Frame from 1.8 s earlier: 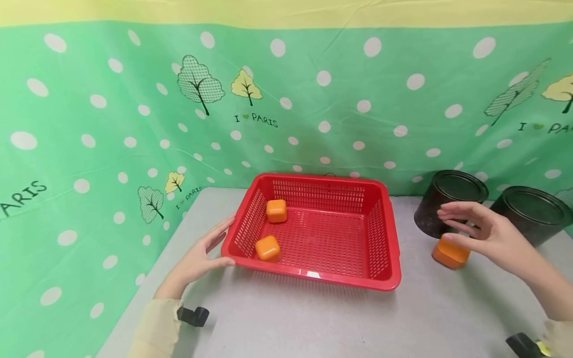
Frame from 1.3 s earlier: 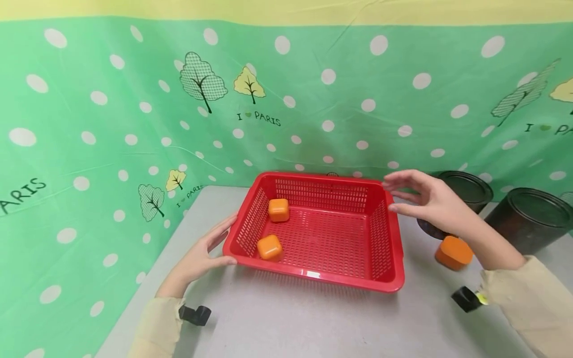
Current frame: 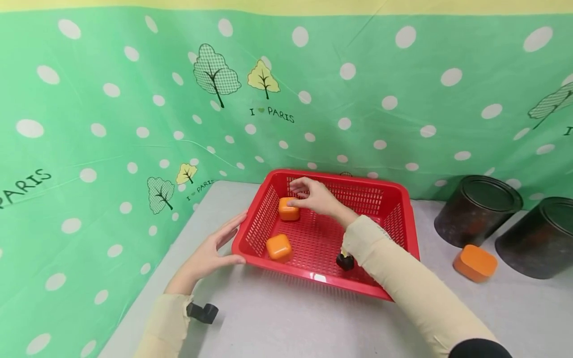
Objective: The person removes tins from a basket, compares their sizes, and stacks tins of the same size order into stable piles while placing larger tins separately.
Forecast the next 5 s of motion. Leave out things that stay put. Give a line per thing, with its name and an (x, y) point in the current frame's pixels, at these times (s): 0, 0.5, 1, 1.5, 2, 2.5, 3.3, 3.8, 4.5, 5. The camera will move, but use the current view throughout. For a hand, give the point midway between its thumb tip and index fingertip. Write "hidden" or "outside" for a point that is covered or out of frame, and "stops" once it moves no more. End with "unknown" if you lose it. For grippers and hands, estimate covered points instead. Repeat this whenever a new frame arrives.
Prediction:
orange square tin: (288, 209) (288, 209) (284, 216) (284, 201) (306, 199) (367, 207) (480, 232) (491, 247) (493, 254) (491, 255)
right hand: (286, 194) (289, 206) (284, 215) (283, 200) (306, 198) (368, 207) (485, 233) (496, 247) (499, 258) (498, 260)

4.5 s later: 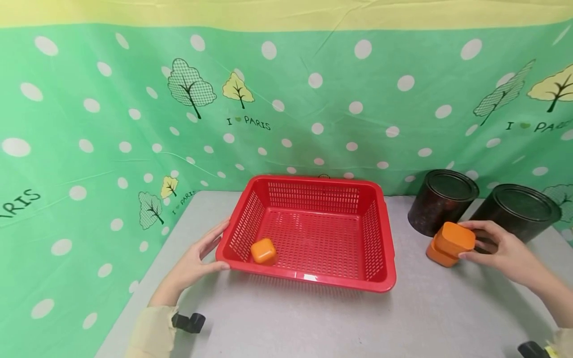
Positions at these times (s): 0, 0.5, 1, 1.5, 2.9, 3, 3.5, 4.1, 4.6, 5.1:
small orange square tin: (263, 251) (263, 251) (263, 251) (263, 251) (263, 251) (263, 251) (263, 251) (263, 251) (260, 246) (270, 217)
right hand: (461, 243) (460, 244) (469, 236) (441, 220) (264, 211) (262, 217) (261, 239) (262, 251) (260, 246) (270, 216)

